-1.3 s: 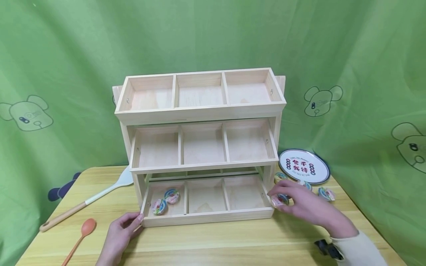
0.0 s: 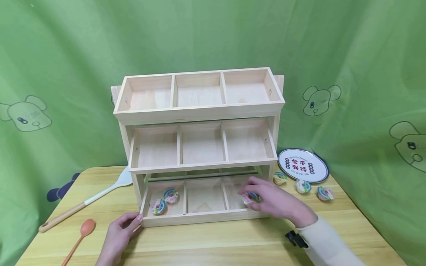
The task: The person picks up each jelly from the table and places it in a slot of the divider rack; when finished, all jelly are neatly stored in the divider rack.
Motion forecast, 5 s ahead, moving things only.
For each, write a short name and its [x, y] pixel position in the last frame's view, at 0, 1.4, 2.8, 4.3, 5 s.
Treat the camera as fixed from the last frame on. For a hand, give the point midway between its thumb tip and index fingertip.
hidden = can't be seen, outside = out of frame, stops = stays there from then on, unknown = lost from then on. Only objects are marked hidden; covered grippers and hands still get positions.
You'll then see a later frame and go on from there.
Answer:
pink jelly cup with rainbow lid: [251, 197] [228, 201] [199, 196] stops
right hand: [252, 199] [230, 201] [205, 196] [217, 195] [230, 196]

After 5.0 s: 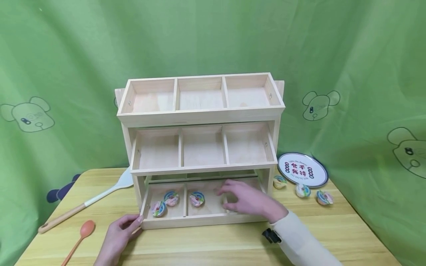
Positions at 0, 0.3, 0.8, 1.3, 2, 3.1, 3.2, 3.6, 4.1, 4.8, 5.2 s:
right hand: [230, 199] [238, 199] [254, 204] [266, 205] [282, 205] [313, 200] [315, 198] [324, 193] [325, 194] [330, 200] [326, 204]

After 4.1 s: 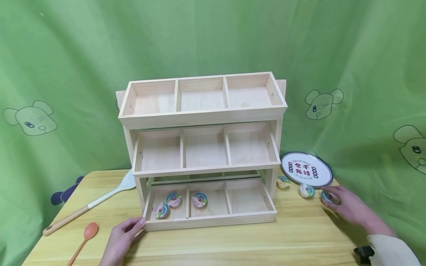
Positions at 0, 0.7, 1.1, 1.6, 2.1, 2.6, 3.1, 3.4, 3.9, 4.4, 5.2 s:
pink jelly cup with rainbow lid: [329, 198] [332, 201] [329, 206] [316, 207] [304, 205] [293, 206] [281, 207] [275, 206] [262, 206] [253, 205] [241, 206]
right hand: [330, 194] [335, 200] [331, 204] [317, 206] [307, 205] [296, 206] [285, 207] [279, 207] [266, 206] [258, 207] [246, 207]

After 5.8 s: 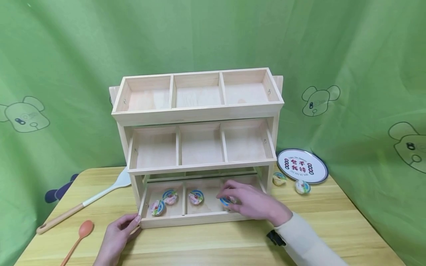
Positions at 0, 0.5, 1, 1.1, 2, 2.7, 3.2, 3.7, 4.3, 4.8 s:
pink jelly cup with rainbow lid: [227, 202] [218, 202] [212, 202] [212, 203] stops
right hand: [231, 202] [224, 201] [217, 202] [217, 203] [217, 204] [228, 200] [240, 201] [252, 201] [267, 201] [282, 200]

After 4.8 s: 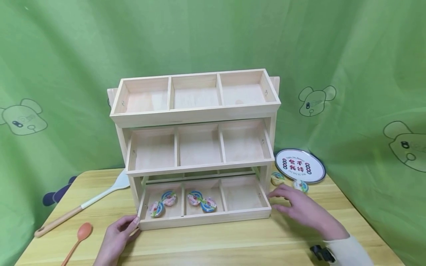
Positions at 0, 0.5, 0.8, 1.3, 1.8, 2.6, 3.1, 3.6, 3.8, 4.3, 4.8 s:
white jelly cup with rainbow lid: [301, 186] [301, 186] [301, 186] [301, 187] [300, 187] [301, 188] [300, 192] [299, 198] [299, 199] [295, 200] [290, 199]
right hand: [280, 199] [291, 194] [297, 190] [302, 183] [303, 184] [304, 186] [303, 190] [302, 196] [300, 197] [296, 200] [291, 199]

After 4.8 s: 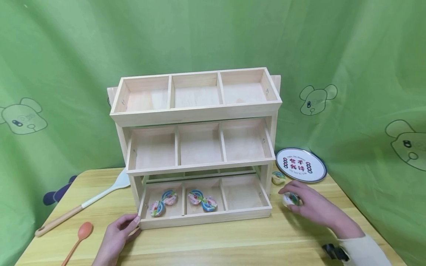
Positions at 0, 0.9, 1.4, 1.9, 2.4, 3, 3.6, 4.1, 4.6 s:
white jelly cup with rainbow lid: [291, 199] [270, 195] [255, 193] [241, 189] [235, 190] stops
right hand: [292, 199] [272, 196] [256, 194] [243, 189] [240, 190] [239, 190] [251, 191] [264, 194] [279, 194]

